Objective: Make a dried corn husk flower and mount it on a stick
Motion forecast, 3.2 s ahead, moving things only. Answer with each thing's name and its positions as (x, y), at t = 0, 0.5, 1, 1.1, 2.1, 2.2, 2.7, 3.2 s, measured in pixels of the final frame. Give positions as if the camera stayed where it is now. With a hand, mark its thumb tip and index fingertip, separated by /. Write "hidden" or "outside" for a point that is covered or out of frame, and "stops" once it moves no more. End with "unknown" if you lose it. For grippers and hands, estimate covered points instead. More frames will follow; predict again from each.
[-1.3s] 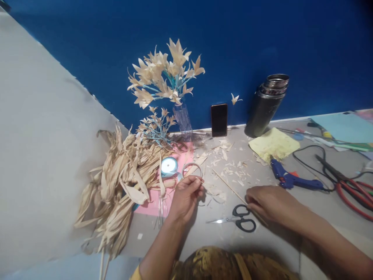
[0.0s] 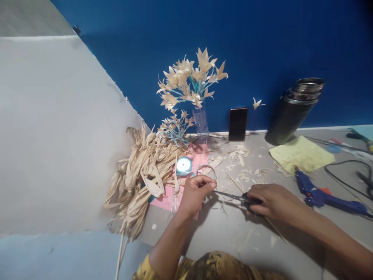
black-handled scissors: (241, 199) (241, 200) (239, 201) (238, 200) (252, 205) stops
small corn husk piece: (214, 187) (217, 191) (218, 189) (219, 187) (241, 187) (245, 187) (241, 189) (244, 187)
left hand: (218, 184)/(215, 186) (220, 187)/(218, 189) (222, 182)/(219, 184) (224, 181)/(222, 182) (238, 186)/(237, 180) (244, 190)/(238, 175) (241, 183)/(242, 183) (245, 186)/(244, 185)
right hand: (252, 205)/(254, 208) (252, 206)/(255, 206) (253, 208)/(252, 207) (253, 208)/(250, 203) (250, 186)/(251, 197) (250, 184)/(253, 196) (243, 189)/(242, 199) (248, 188)/(246, 197)

